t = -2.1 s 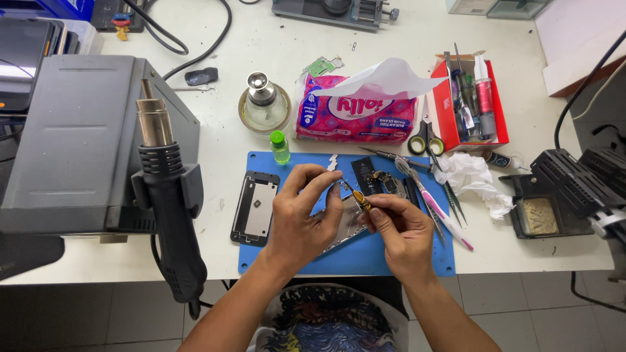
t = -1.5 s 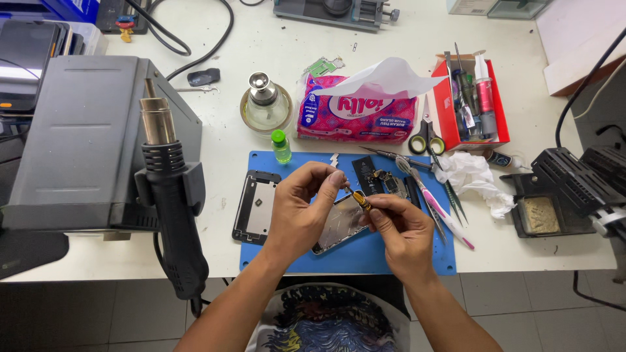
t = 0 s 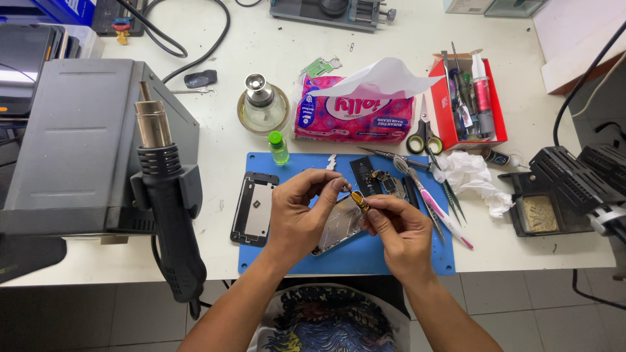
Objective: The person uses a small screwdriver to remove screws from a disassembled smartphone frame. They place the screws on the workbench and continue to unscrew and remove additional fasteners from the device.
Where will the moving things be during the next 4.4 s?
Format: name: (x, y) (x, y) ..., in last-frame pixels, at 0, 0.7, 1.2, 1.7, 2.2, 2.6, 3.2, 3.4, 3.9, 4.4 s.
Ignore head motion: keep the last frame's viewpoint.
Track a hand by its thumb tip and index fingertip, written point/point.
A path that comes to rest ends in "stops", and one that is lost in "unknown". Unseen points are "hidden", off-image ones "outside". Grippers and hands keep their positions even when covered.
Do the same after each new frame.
gold precision screwdriver: (359, 200) (358, 203) (358, 202) (358, 202) (360, 202) (359, 202) (361, 202) (362, 202) (381, 202) (389, 204)
smartphone frame with screen: (339, 224) (339, 224) (339, 224) (339, 224) (339, 224) (339, 224) (339, 224) (339, 224) (345, 220) (336, 200)
left hand: (341, 181)/(345, 179) (336, 180)/(342, 182) (336, 178)/(342, 180) (335, 178)/(339, 181) (335, 175)/(343, 183) (338, 178)/(343, 183) (337, 180)/(343, 181) (330, 179)/(342, 174) (347, 244)/(334, 191) (350, 220)/(329, 186)
right hand: (370, 209)/(366, 205) (369, 210)/(366, 207) (371, 211)/(367, 207) (362, 217)/(366, 207) (365, 215)/(368, 206) (366, 216)/(368, 206) (368, 216)/(369, 207) (371, 215)/(371, 206) (387, 210)/(388, 206) (395, 219)/(398, 208)

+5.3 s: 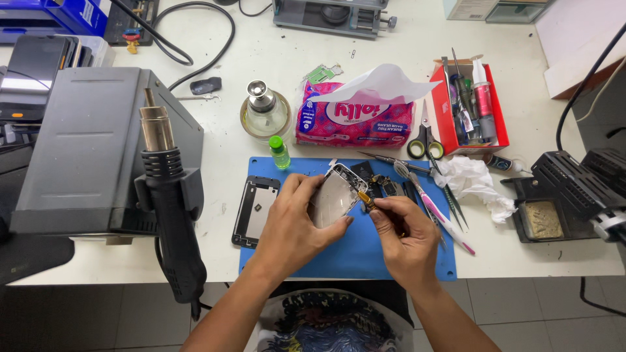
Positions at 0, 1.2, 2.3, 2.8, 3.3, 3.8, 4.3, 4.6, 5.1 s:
gold precision screwdriver: (367, 199) (358, 200) (354, 202) (355, 213) (353, 221) (350, 219) (356, 223) (359, 226) (350, 219)
smartphone frame with screen: (334, 198) (337, 201) (334, 207) (335, 220) (336, 228) stops
left hand: (349, 220)/(325, 176) (345, 221)/(327, 179) (345, 225)/(323, 184) (349, 235)/(326, 200) (349, 243)/(330, 212) (347, 240)/(327, 223) (347, 240)/(327, 223) (347, 240)/(328, 225) (350, 241)/(325, 230)
right hand: (375, 213)/(375, 204) (363, 211)/(362, 202) (363, 211)/(361, 198) (364, 224)/(363, 212) (361, 228)/(360, 219) (356, 229)/(356, 219) (354, 227)/(352, 210) (356, 224)/(355, 207) (361, 231)/(356, 220)

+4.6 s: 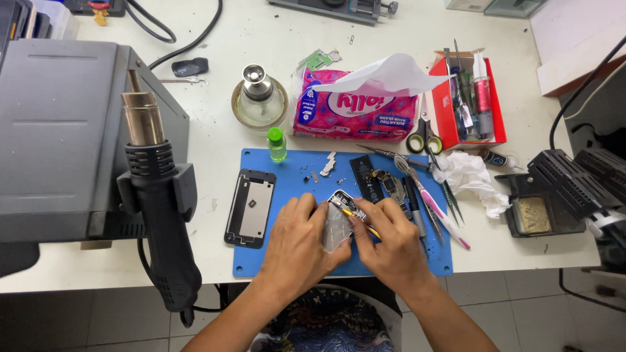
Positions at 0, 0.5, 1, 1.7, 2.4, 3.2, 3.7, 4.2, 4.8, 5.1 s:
gold precision screwdriver: (358, 221) (350, 214) (350, 213) (348, 211) (348, 212) (383, 176) (391, 184) (381, 179) (376, 185) (382, 179)
smartphone frame with screen: (335, 224) (335, 223) (333, 222) (332, 222) (333, 222) (333, 218) (337, 209) (346, 215) (344, 223) (342, 228)
left hand: (346, 235)/(325, 219) (348, 236)/(322, 224) (350, 239)/(327, 204) (349, 236)/(326, 203) (348, 237)/(326, 203) (341, 240)/(319, 201) (346, 207)/(336, 176) (340, 207)/(342, 192) (333, 192)/(342, 194) (331, 205)/(337, 205)
right hand: (355, 218)/(355, 201) (362, 227)/(357, 215) (354, 218)/(347, 209) (352, 220)/(341, 204) (354, 221)/(345, 207) (389, 192)/(390, 173) (363, 201)/(365, 186) (355, 198)/(358, 181) (352, 204)/(353, 187) (369, 193)/(363, 173)

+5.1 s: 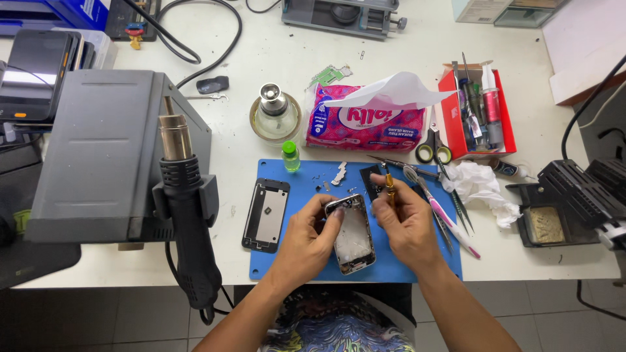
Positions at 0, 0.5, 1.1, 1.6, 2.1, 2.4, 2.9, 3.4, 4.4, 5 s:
gold precision screwdriver: (389, 187) (395, 193) (402, 189) (408, 202) (384, 239) (383, 240) (395, 224) (412, 211) (380, 223) (395, 215)
smartphone frame with screen: (350, 234) (335, 211) (337, 205) (338, 203) (323, 207) (323, 207) (327, 208) (340, 219) (334, 236) (337, 236)
left hand: (340, 212)/(346, 211) (311, 206)/(312, 202) (313, 209)/(311, 204) (312, 205)/(311, 193) (307, 209)/(292, 168) (307, 209)/(292, 167) (309, 210)/(298, 172) (315, 222)/(300, 188) (318, 237)/(308, 212) (323, 221)/(308, 199)
right hand: (376, 201)/(371, 181) (375, 204)/(375, 188) (381, 198)/(375, 189) (374, 211)/(375, 198) (354, 235)/(353, 228) (353, 236)/(351, 230) (362, 233)/(374, 185) (381, 207)/(379, 196) (370, 224)/(367, 214) (377, 217)/(374, 209)

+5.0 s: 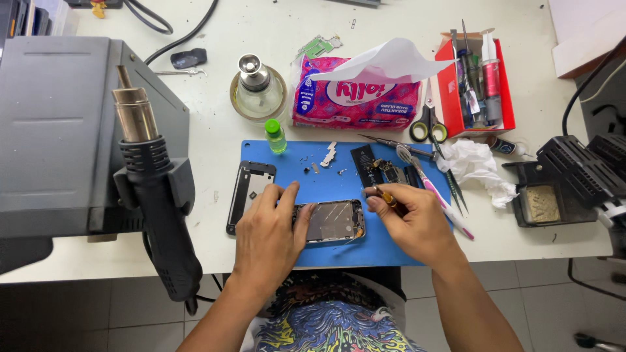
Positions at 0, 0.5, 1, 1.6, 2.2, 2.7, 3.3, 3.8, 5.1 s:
gold precision screwdriver: (388, 198) (430, 166) (405, 198) (426, 180) (382, 169) (380, 172) (378, 172) (394, 180) (400, 181)
left hand: (312, 206)/(297, 184) (335, 197)/(331, 178) (366, 206)/(363, 190) (360, 208)/(358, 188) (347, 199)/(354, 180) (348, 198)/(354, 184) (343, 185)/(351, 198) (340, 191)/(348, 178) (352, 207)/(354, 193)
right hand: (369, 201)/(366, 193) (417, 169)/(414, 159) (396, 201)/(398, 183) (404, 192)/(404, 188) (361, 179)/(358, 180) (361, 187)/(357, 180) (359, 189)/(355, 181) (366, 187)/(365, 185) (377, 183)/(369, 181)

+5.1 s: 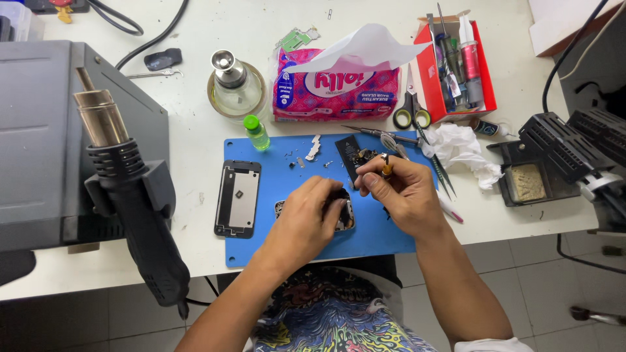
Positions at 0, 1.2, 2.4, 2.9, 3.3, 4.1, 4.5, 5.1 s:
gold precision screwdriver: (386, 169) (369, 178) (360, 187) (358, 185) (355, 187) (356, 188) (355, 189) (364, 189)
left hand: (341, 200)/(343, 185) (346, 209)/(348, 197) (347, 222)/(348, 206) (333, 234)/(346, 206) (337, 230)/(346, 209) (320, 244)/(343, 219) (324, 241)/(346, 218) (351, 227)/(346, 223)
right hand: (364, 174)/(356, 172) (357, 180)/(347, 174) (353, 195)/(373, 201) (352, 193)/(368, 205) (351, 196)/(360, 204) (347, 202)/(368, 205) (348, 204)/(364, 206) (367, 198)/(355, 182)

